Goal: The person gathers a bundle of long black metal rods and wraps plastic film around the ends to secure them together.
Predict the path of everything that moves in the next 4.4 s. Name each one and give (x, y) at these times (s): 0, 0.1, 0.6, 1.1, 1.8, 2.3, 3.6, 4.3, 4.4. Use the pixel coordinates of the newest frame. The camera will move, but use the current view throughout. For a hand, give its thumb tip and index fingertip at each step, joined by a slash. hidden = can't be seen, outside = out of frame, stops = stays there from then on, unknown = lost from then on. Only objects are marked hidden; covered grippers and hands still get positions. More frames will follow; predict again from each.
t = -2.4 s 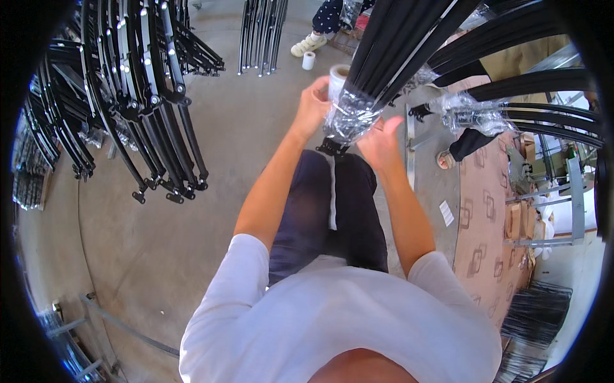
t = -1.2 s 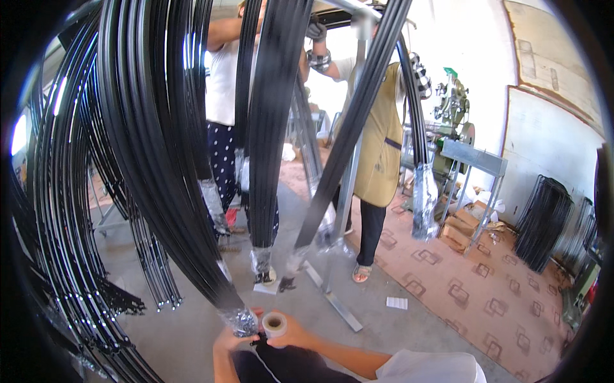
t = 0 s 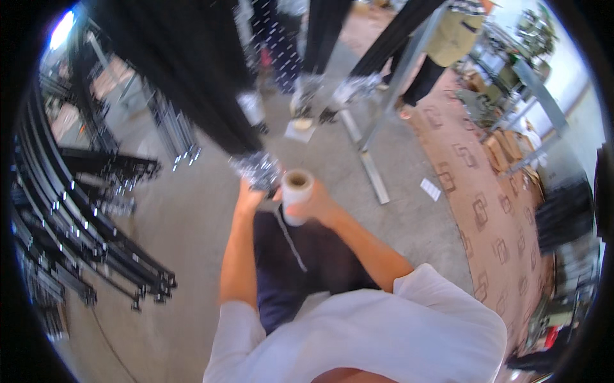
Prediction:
roll of clear plastic film: (296, 196) (287, 213) (308, 283) (309, 288) stops
bundle of long black metal rods: (187, 67) (222, 87) (232, 106) (178, 107) (191, 100) (148, 81) (131, 21) (158, 33) (159, 30)
left hand: (273, 170)/(272, 165) (285, 172)/(285, 164) (278, 173)/(272, 146) (265, 165)/(219, 164) (245, 139)/(239, 124) (229, 143)/(223, 105) (160, 58)/(136, 40) (196, 54)/(194, 41) (193, 51)/(186, 34)
right hand: (286, 211)/(282, 185) (277, 236)/(269, 210) (311, 297)/(300, 276) (285, 262)/(276, 258) (268, 134)/(253, 153) (253, 137)/(242, 156) (527, 369)/(519, 343) (563, 299)/(566, 288) (557, 84)/(544, 55)

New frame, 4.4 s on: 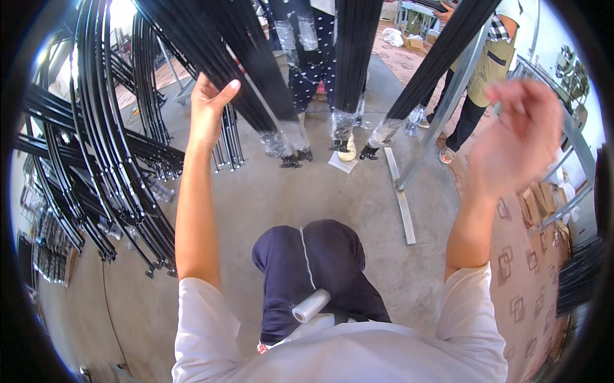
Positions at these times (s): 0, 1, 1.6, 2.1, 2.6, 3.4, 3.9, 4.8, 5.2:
bundle of long black metal rods: (211, 56) (250, 67) (260, 42) outside (313, 40) (311, 28) outside outside outside
left hand: (239, 79)/(234, 62) (287, 95)/(278, 85) outside unknown
right hand: (554, 115)/(541, 85) (357, 84)/(347, 75) outside unknown

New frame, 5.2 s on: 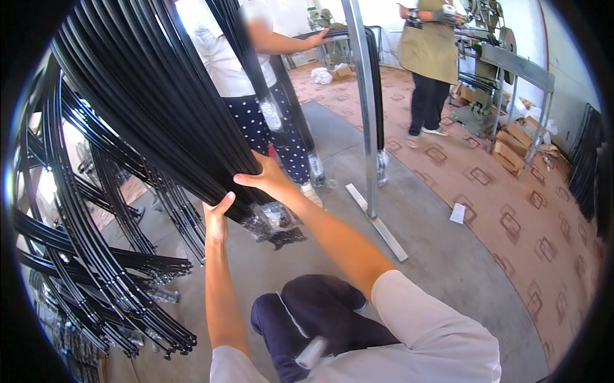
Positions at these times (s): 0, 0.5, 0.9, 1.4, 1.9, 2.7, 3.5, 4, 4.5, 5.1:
bundle of long black metal rods: (168, 110) (177, 128) (171, 116) (172, 119) (174, 125) (173, 126) (178, 140) (222, 157) (253, 200) (247, 189)
left hand: (232, 194)/(216, 175) (250, 208)/(239, 194) (251, 208)/(238, 196) (249, 209)/(236, 197) (250, 209)/(236, 196) (250, 209)/(236, 196) (249, 209)/(239, 196) (253, 208)/(242, 194) (252, 204)/(247, 197) (254, 204)/(246, 200)
right hand: (233, 181)/(235, 156) (250, 199)/(254, 170) (248, 199)/(257, 181) (248, 200)/(256, 181) (249, 200)/(257, 181) (249, 200)/(257, 180) (250, 199)/(256, 179) (252, 196)/(259, 178) (253, 191)/(256, 174) (255, 191)/(258, 176)

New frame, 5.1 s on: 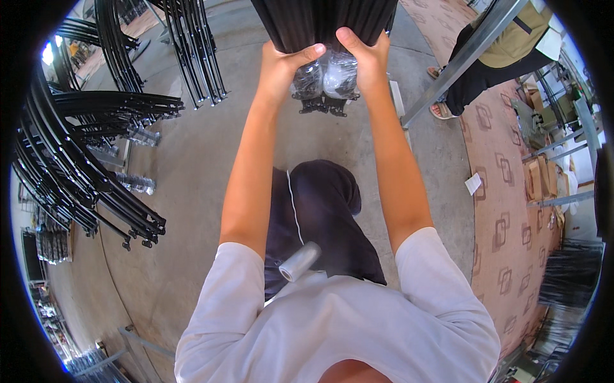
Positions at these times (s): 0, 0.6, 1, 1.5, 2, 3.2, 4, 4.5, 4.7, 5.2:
bundle of long black metal rods: (324, 24) (323, 19) (321, 19) (323, 20) (321, 22) outside (324, 16) outside outside outside
left hand: (325, 47)/(312, 37) (322, 49)/(313, 38) (292, 82)/(280, 49) (292, 70)/(277, 53) (292, 70)/(287, 53) (300, 82)/(289, 63) (292, 71)/(286, 56) (296, 73)/(316, 61) (328, 106)/(304, 51) (345, 130)/(303, 55)
right hand: (339, 31)/(348, 15) (337, 30)/(348, 12) (338, 30)/(347, 10) (338, 32)/(350, 12) (338, 31)/(348, 11) (323, 40)/(340, 15) (344, 90)/(345, 40) (408, 79)/(376, 49) (391, 55)/(371, 49) (381, 50)/(365, 43)

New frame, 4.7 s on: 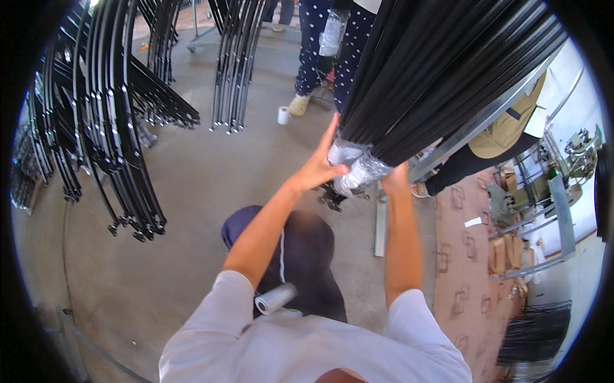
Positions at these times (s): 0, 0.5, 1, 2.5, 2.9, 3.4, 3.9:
bundle of long black metal rods: (436, 72) (437, 89) (370, 106) (366, 113) (353, 100) (346, 85) (353, 82)
left hand: (347, 168)/(335, 117) (349, 190)/(333, 119) (347, 183)/(328, 124) (341, 154)/(333, 131) (337, 156)/(321, 115) (338, 159)/(331, 126) (344, 157)/(337, 124)
right hand: (400, 139)/(384, 129) (389, 131)/(377, 121) (395, 147)/(374, 131) (371, 171)/(371, 152) (345, 155)/(373, 126) (340, 153)/(355, 130) (363, 163)/(374, 136)

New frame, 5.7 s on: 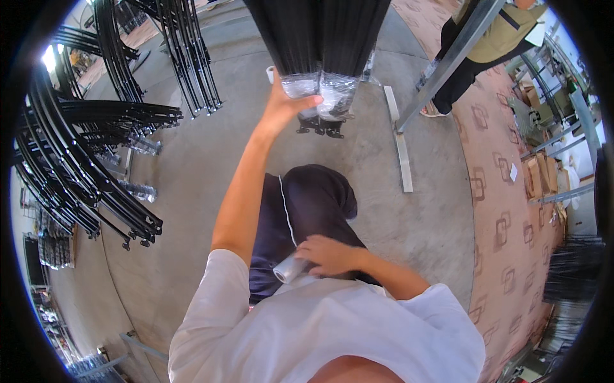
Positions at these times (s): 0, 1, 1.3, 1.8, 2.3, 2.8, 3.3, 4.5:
roll of clear plastic film: (293, 265) (335, 127) (316, 142) (291, 108) (293, 113) (302, 121) (271, 113) (375, 124)
bundle of long black metal rods: (317, 38) (352, 4) outside outside outside outside outside (307, 1)
left hand: (321, 101)/(297, 63) (316, 96)/(288, 57) (313, 98)/(293, 64) (292, 103)/(302, 96) (292, 88)/(297, 92) (294, 82)/(302, 87) (249, 94)/(305, 89) (267, 79)/(269, 83)
right hand: (310, 267)/(300, 253) (343, 142)/(343, 105) (335, 162)/(335, 119) (300, 129)/(325, 92) (303, 127)/(321, 95) (316, 123)/(329, 96) (290, 135)/(303, 87) (370, 117)/(380, 94)

